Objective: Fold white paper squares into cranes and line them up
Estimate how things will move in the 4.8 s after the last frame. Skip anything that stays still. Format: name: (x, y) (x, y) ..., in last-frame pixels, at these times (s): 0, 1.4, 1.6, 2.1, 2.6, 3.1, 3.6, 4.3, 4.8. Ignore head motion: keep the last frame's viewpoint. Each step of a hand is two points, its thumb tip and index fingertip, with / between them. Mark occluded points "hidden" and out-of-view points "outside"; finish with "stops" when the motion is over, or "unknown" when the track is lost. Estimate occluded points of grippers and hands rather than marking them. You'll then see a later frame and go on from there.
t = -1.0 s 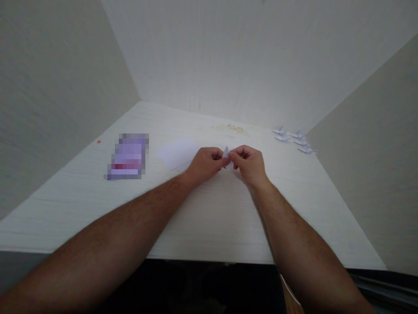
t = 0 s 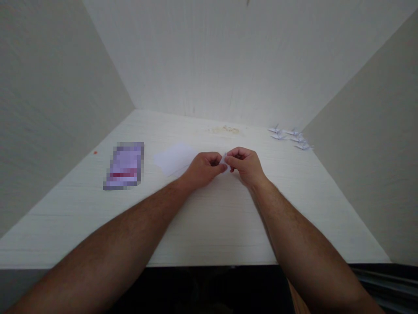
partly folded white paper crane: (224, 161) (225, 163) (226, 163) (226, 164) (224, 163) (224, 160) (223, 158) (219, 154) (220, 156)
left hand: (228, 167)/(221, 170) (228, 168)/(219, 171) (229, 169)/(219, 171) (230, 168)/(220, 171) (227, 166)/(220, 170) (226, 164)/(219, 169) (227, 162)/(217, 168) (222, 160)/(216, 164) (223, 161)/(215, 165)

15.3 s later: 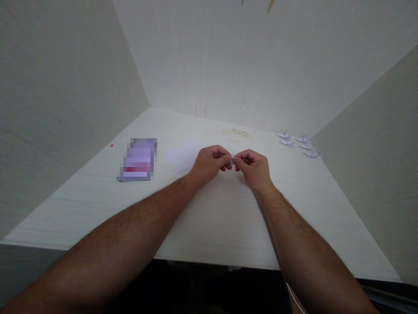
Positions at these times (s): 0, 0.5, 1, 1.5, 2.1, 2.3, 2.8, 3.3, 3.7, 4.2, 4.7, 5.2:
left hand: (233, 158)/(230, 159) (231, 158)/(230, 162) (231, 158)/(229, 161) (230, 154)/(227, 160) (234, 156)/(230, 156) (233, 156)/(229, 156) (233, 157)/(229, 157) (235, 156)/(235, 151) (235, 161)/(233, 152) (231, 158)/(229, 150) stops

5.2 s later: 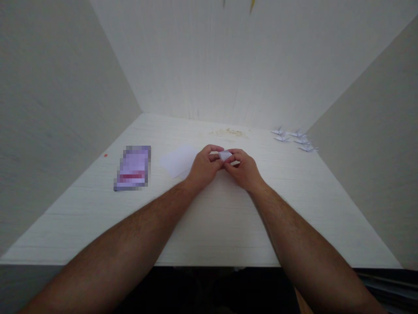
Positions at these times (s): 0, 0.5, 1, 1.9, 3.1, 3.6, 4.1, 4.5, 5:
left hand: (227, 162)/(223, 151) (227, 162)/(225, 152) (229, 163)/(227, 153) (225, 163)/(229, 154) (225, 166)/(231, 156) (225, 163)/(230, 157) stops
right hand: (225, 164)/(226, 166) (225, 163)/(226, 165) (226, 163)/(227, 165) (230, 162)/(232, 165) (230, 159)/(232, 161) (230, 158)/(232, 161) (230, 163)/(230, 162) (231, 161)/(229, 158) (228, 167)/(227, 163)

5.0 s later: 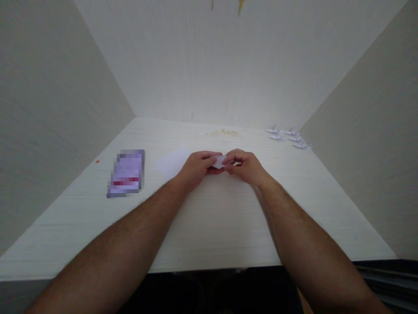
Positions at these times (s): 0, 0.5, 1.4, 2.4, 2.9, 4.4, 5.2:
left hand: (220, 159)/(223, 156) (223, 160)/(223, 153) (222, 160)/(222, 154) (226, 157)/(224, 156) (227, 158)/(225, 156) (228, 162)/(225, 155) (228, 162)/(227, 153)
right hand: (224, 168)/(223, 164) (226, 162)/(229, 162) (227, 158)/(231, 157) (225, 159)/(225, 153) (227, 158)/(226, 154) (230, 156)/(229, 154) (232, 155)/(232, 154)

